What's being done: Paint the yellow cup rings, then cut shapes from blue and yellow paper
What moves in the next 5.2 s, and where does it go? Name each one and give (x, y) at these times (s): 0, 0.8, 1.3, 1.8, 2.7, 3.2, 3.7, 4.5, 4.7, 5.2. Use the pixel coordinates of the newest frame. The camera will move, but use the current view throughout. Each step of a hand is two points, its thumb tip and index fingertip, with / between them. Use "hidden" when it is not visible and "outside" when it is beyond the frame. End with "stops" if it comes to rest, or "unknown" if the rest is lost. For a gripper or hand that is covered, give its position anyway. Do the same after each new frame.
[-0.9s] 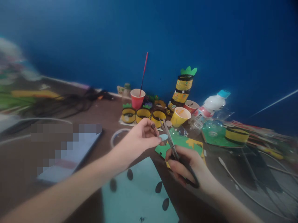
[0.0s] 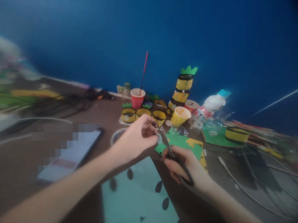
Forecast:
black-handled scissors: (171, 154) (170, 155) (170, 156) (175, 150) (178, 151) (178, 151) (172, 156) stops
small light blue paper cutout: (159, 139) (161, 140) (161, 140) (160, 139) (167, 149) (167, 154) (163, 141) stops
left hand: (158, 136)/(156, 128) (160, 137)/(154, 131) (160, 137)/(154, 131) (159, 137)/(153, 130) (168, 150)/(162, 141) (166, 153)/(165, 142) (162, 138)/(158, 131) (162, 141)/(160, 134) stops
right hand: (161, 159)/(165, 162) (159, 162)/(165, 165) (161, 161)/(164, 165) (165, 153)/(168, 158) (164, 154)/(169, 152) (167, 152)/(168, 154) (163, 161)/(163, 160) (162, 162)/(162, 164) (161, 162)/(162, 165) (162, 161)/(165, 166)

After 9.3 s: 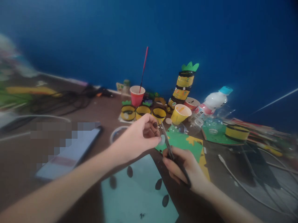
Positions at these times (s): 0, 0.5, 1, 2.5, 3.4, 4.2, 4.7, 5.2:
small light blue paper cutout: (162, 139) (162, 139) (161, 140) (161, 133) (160, 136) stops

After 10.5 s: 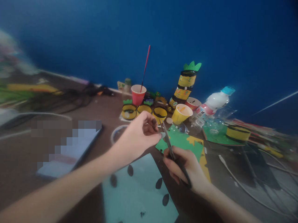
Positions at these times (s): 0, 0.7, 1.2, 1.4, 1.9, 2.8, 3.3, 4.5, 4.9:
small light blue paper cutout: (162, 136) (163, 136) (163, 136) (163, 136) (162, 136) (160, 133) (156, 128) (162, 134) (163, 134)
left hand: (161, 134)/(156, 127) (160, 135)/(157, 128) (162, 134)/(157, 129) (163, 135)/(157, 129) (162, 133)/(155, 126) (160, 132)/(159, 122) (158, 127)/(152, 124) (161, 133)/(158, 134) (161, 134)/(158, 134)
right hand: (161, 158)/(165, 164) (162, 158)/(166, 164) (162, 158)/(166, 165) (162, 158)/(167, 165) (162, 158)/(167, 164) (162, 153)/(166, 161) (162, 151)/(167, 159) (161, 155)/(165, 160) (161, 155)/(165, 161)

